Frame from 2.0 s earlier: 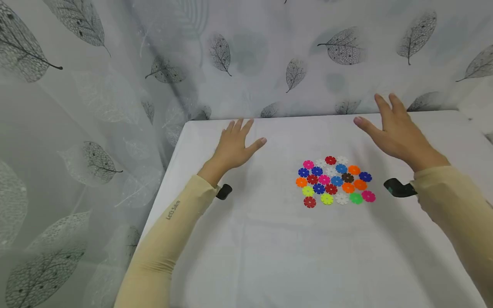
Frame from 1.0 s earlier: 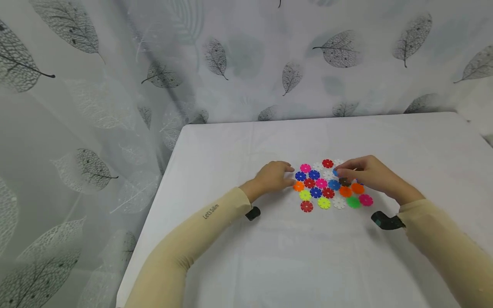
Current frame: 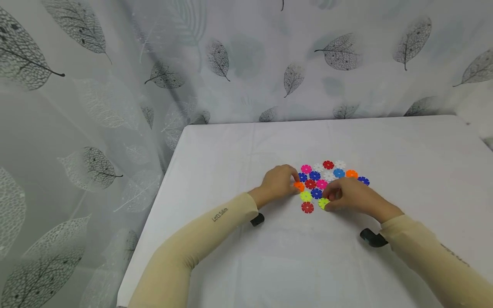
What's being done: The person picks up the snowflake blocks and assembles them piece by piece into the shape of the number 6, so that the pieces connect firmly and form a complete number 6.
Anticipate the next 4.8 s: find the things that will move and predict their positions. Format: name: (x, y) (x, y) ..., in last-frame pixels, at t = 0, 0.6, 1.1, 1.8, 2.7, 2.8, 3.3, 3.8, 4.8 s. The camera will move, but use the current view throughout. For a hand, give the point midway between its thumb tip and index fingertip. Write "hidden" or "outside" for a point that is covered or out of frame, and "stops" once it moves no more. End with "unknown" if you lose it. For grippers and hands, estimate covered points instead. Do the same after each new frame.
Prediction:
orange snowflake block: (300, 187) (297, 180) (293, 180) (292, 181) (291, 184) (289, 185) (286, 186) (279, 180) (276, 176)
yellow snowflake block: (324, 204) (317, 199) (306, 175) (301, 173) (295, 176) (294, 176) (294, 178) (284, 170) (279, 165)
left hand: (301, 187) (298, 178) (295, 177) (294, 179) (293, 178) (293, 178) (296, 179) (288, 171) (283, 167)
right hand: (325, 205) (320, 199) (309, 176) (304, 172) (299, 173) (298, 175) (300, 172) (320, 151) (319, 188)

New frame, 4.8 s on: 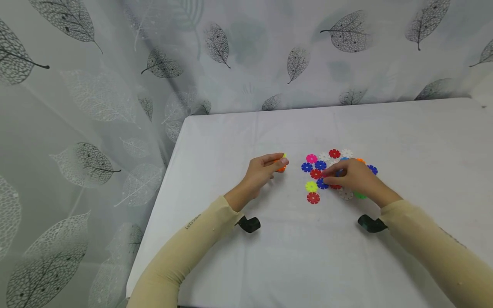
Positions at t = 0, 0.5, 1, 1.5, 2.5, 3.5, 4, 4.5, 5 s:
orange snowflake block: (281, 168) (283, 170) (281, 166) (286, 170) (288, 171) (288, 170) (291, 185) (288, 182) (287, 179)
yellow snowflake block: (284, 157) (287, 158) (290, 163) (295, 168) (297, 170) (296, 169) (297, 177) (291, 173) (290, 171)
dark blue snowflake block: (322, 183) (322, 183) (320, 181) (310, 163) (306, 163) (303, 163) (302, 170) (297, 167) (295, 162)
left hand: (289, 158) (291, 160) (295, 164) (299, 170) (301, 171) (302, 170) (303, 171) (298, 167) (297, 162)
right hand: (326, 179) (325, 184) (325, 181) (315, 164) (311, 162) (307, 163) (308, 166) (329, 144) (348, 136)

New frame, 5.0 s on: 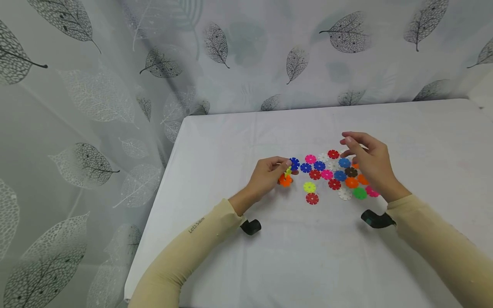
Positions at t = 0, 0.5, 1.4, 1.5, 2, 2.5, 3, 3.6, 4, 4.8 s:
red snowflake block: (334, 184) (334, 184) (334, 184) (334, 184) (334, 183) (331, 187) (317, 174) (313, 167) (311, 167) (307, 167)
right hand: (347, 137) (347, 147) (337, 183) (337, 183) (335, 186) (332, 188) (321, 177) (316, 168) stops

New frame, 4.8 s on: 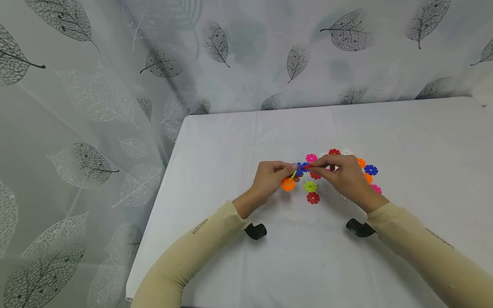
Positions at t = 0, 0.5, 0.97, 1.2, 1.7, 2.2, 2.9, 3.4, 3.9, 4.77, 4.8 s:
orange snowflake block: (287, 184) (289, 187) (286, 188) (285, 184) (289, 185) (284, 187) (288, 187) (291, 188) (288, 187) (295, 191) (295, 191)
dark blue snowflake block: (299, 169) (297, 169) (292, 172) (289, 167) (289, 169) (283, 169) (285, 170) (290, 173) (288, 170) (292, 171) (292, 171)
red snowflake block: (307, 167) (307, 168) (298, 164) (293, 159) (293, 159) (288, 160) (290, 159) (296, 161) (297, 164) (301, 167) (301, 167)
pink snowflake block: (328, 174) (328, 174) (328, 174) (328, 174) (328, 174) (328, 174) (328, 174) (326, 177) (314, 165) (310, 159) (310, 159)
left hand: (300, 168) (306, 170) (301, 163) (296, 158) (295, 158) (290, 160) (292, 160) (300, 163) (302, 165) (306, 169) (306, 169)
right hand: (313, 169) (312, 170) (324, 153) (336, 143) (345, 140) (340, 152) (330, 174) (328, 177) (318, 163) (316, 159) (316, 159)

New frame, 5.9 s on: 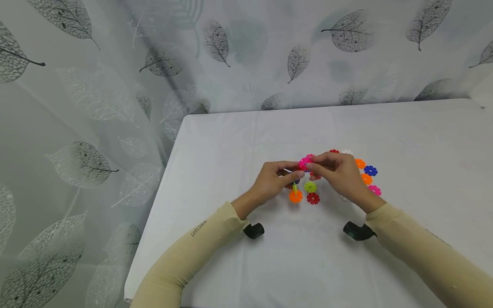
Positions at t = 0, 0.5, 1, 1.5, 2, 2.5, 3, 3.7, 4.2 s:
orange snowflake block: (296, 196) (294, 201) (298, 198) (297, 196) (295, 197) (295, 199) (296, 200) (297, 203) (298, 206)
dark blue snowflake block: (295, 181) (291, 183) (289, 181) (286, 179) (285, 180) (286, 182) (287, 182) (289, 184) (291, 186)
red snowflake block: (298, 173) (295, 178) (291, 173) (288, 172) (287, 173) (288, 174) (288, 174) (291, 178) (295, 179)
pink snowflake block: (305, 164) (301, 170) (295, 165) (292, 163) (291, 164) (292, 165) (293, 166) (297, 168) (300, 171)
light blue snowflake block: (341, 176) (341, 176) (341, 176) (341, 176) (341, 176) (341, 176) (341, 176) (330, 174) (316, 168)
left hand: (306, 171) (303, 167) (296, 163) (293, 160) (292, 161) (293, 162) (294, 163) (297, 166) (301, 169)
right hand: (311, 165) (307, 163) (340, 137) (379, 117) (367, 142) (349, 171) (343, 178) (333, 173) (321, 166)

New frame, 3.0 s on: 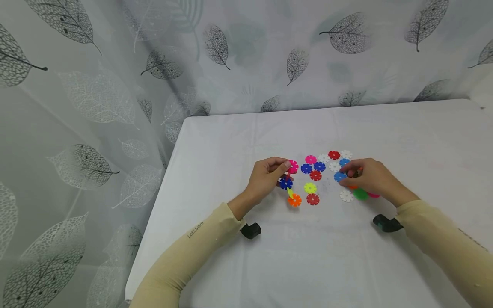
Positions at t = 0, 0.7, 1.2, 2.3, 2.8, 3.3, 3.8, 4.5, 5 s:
orange snowflake block: (295, 201) (296, 204) (297, 207) (294, 208) (299, 208) (296, 205) (297, 191) (311, 197) (313, 197)
yellow snowflake block: (290, 193) (293, 196) (293, 198) (292, 198) (296, 200) (294, 199) (292, 188) (301, 192) (303, 192)
red snowflake block: (287, 175) (290, 179) (293, 180) (293, 179) (297, 182) hidden hidden (289, 177) (289, 177)
pink snowflake block: (292, 167) (296, 169) (299, 172) (298, 172) (302, 173) (297, 174) (287, 165) (286, 169) (287, 170)
light blue snowflake block: (340, 177) (328, 174) (314, 169) (309, 169) (310, 170) (308, 172) (297, 160) (289, 159) (288, 159)
left hand: (293, 164) (296, 167) (299, 170) (300, 169) (304, 171) (307, 173) (299, 162) (293, 161) (292, 162)
right hand: (343, 179) (332, 174) (319, 167) (314, 170) (316, 172) (316, 171) (356, 143) (382, 152) (374, 165)

